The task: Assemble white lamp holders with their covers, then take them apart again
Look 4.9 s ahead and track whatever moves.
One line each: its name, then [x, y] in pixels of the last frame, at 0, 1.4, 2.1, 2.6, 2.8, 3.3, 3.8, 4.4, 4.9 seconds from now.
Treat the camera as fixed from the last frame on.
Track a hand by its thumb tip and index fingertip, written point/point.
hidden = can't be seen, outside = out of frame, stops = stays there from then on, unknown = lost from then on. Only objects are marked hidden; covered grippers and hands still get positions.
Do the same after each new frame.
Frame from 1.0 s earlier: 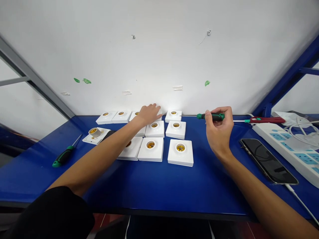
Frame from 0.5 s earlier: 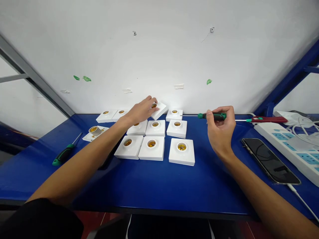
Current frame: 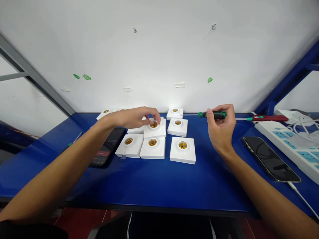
green and black screwdriver: [206, 115] [193, 122] [213, 112] [212, 114] [211, 114] [207, 116] [204, 118] [206, 116] [197, 120]
white square lamp holder cover: [155, 127] [158, 131] [160, 108] [161, 112] stops
white square lamp holder: [138, 113] [138, 113] [140, 112] [142, 112] [142, 111] [140, 110] [153, 119] [156, 128] [159, 127]
left hand: [155, 123]/[159, 126] [163, 128]/[158, 130] [161, 102]/[158, 105] [164, 111]/[161, 110] [151, 104]/[148, 104] [141, 106]/[138, 108] [157, 117]/[151, 118] [160, 125]/[152, 125] [159, 126]/[157, 125]
right hand: [208, 110]/[214, 112] [195, 117]/[202, 118] [214, 105]/[221, 110] [211, 107]/[219, 111] [209, 107]/[218, 112] [207, 109]/[215, 113] [206, 111]/[213, 114] [206, 110]/[213, 114] [199, 113]/[204, 116]

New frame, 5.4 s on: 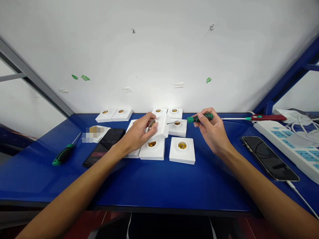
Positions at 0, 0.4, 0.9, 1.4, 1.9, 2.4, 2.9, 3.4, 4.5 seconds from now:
green and black screwdriver: [194, 119] [197, 121] [213, 119] [207, 129] [204, 138] [204, 141] stops
white square lamp holder cover: [182, 149] [182, 149] [182, 149] [182, 149] [182, 149] [184, 150] [185, 147] [184, 146] [176, 130]
white square lamp holder: [159, 127] [161, 129] [141, 107] [144, 112] stops
left hand: [156, 124]/[156, 124] [163, 130]/[159, 127] [140, 104]/[138, 103] [145, 110]/[143, 112] [193, 153]/[187, 135] [199, 163]/[192, 136] [196, 155]/[189, 131] [192, 150]/[185, 130] [180, 141]/[170, 121]
right hand: [198, 113]/[202, 116] [194, 117]/[202, 120] [216, 109]/[223, 111] [205, 120]/[206, 120] [197, 132]/[198, 130] [193, 139]/[186, 134] [191, 163]/[176, 135] [192, 161]/[176, 130] [186, 142]/[186, 135]

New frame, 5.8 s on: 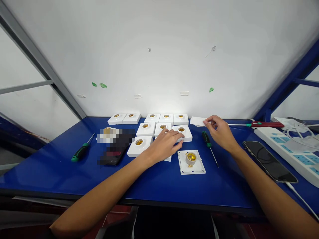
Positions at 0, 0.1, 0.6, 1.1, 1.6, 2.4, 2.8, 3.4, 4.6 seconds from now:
white square lamp holder cover: [199, 121] [198, 121] [201, 119] [201, 121] [191, 117] stops
white square lamp holder cover: [183, 133] [183, 133] [181, 132] [181, 138] [180, 140] [184, 139] [181, 135] [170, 113] [188, 115]
white square lamp holder cover: [181, 119] [181, 119] [181, 119] [182, 124] [179, 126] stops
white square lamp holder cover: [163, 153] [163, 153] [163, 153] [162, 154] [159, 159] [160, 159] stops
white square lamp holder cover: [163, 128] [163, 128] [163, 128] [162, 137] [159, 140] hidden hidden [161, 140] [161, 140]
white square lamp holder cover: [166, 118] [166, 118] [166, 119] [165, 125] [163, 127] stops
white square lamp holder: [140, 146] [140, 146] [140, 146] [141, 154] [138, 157] [132, 152] stops
left hand: [182, 140]/[183, 140] [181, 132]/[181, 132] [179, 120]/[181, 119] [178, 126]/[181, 123] [175, 130]/[180, 125] [185, 139]/[183, 137] [182, 132]/[181, 131] [169, 117]/[167, 118] [183, 159]/[174, 152]
right hand: [204, 122]/[205, 125] [205, 121]/[205, 124] [207, 120]/[207, 123] [204, 121]/[204, 124] [197, 120]/[195, 122] [187, 142]/[182, 129] [186, 146]/[181, 127] [190, 148]/[187, 134] [192, 126]/[189, 125]

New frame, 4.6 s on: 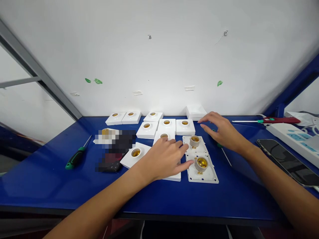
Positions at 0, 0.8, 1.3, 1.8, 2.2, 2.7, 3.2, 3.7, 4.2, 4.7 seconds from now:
white square lamp holder cover: [185, 126] [185, 126] [185, 126] [185, 126] [185, 126] [185, 126] [185, 126] [185, 124] [180, 134] [189, 139]
white square lamp holder cover: [168, 167] [176, 154] [177, 157] [166, 129] [199, 115] [193, 108] stops
left hand: [194, 162]/[182, 154] [173, 133]/[172, 144] [176, 142]/[172, 153] [161, 122]/[162, 130] [186, 132]/[186, 127] [170, 134]/[170, 137] [170, 135]/[169, 138] [168, 133]/[169, 132] [186, 147]/[179, 120] [190, 141]/[181, 139]
right hand: [201, 124]/[198, 123] [183, 173]/[173, 135] [186, 167]/[175, 136] [179, 168]/[178, 143] [200, 127]/[204, 130] [194, 110]/[191, 110] [188, 120]/[187, 117] [183, 123]/[183, 122] [183, 146]/[177, 122] [197, 153]/[194, 127]

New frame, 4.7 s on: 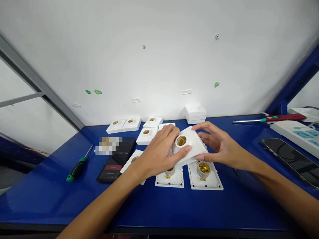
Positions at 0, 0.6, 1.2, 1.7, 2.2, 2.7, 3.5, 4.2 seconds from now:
white square lamp holder cover: [188, 145] [190, 146] [153, 121] [160, 126] [171, 124] [174, 115] [177, 118] [177, 119]
white square lamp holder cover: [165, 148] [165, 148] [165, 148] [165, 148] [165, 148] [165, 148] [167, 151] [178, 144]
left hand: [190, 147]/[181, 145] [190, 137]/[176, 147] [145, 114]/[152, 126] [153, 115]/[158, 131] [165, 121]/[174, 123] [174, 141]/[173, 136] [173, 142]/[170, 135] [178, 136]/[172, 144]
right hand: [197, 159]/[193, 132] [200, 157]/[196, 133] [191, 135]/[193, 128] [186, 134]/[181, 132] [173, 137]/[175, 136] [183, 118]/[179, 121] [187, 123]/[184, 124] [181, 158]/[180, 131]

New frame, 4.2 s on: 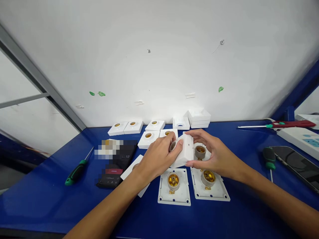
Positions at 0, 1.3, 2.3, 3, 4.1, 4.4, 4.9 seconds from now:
white square lamp holder cover: [182, 150] [176, 128] [174, 123] stops
white square lamp holder cover: [169, 134] hidden [170, 136] [181, 136] [153, 123] [154, 123] [166, 126]
left hand: [182, 141]/[175, 149] [172, 130]/[175, 132] [170, 138]/[171, 133] [177, 134]/[178, 130] [146, 120]/[147, 126] [147, 120]/[147, 127] [162, 124]/[163, 127]
right hand: [185, 164]/[184, 136] [184, 142]/[183, 142] [187, 131]/[184, 129] [183, 148]/[182, 124] [178, 141]/[178, 137] [177, 147]/[174, 149] [169, 139]/[169, 132]

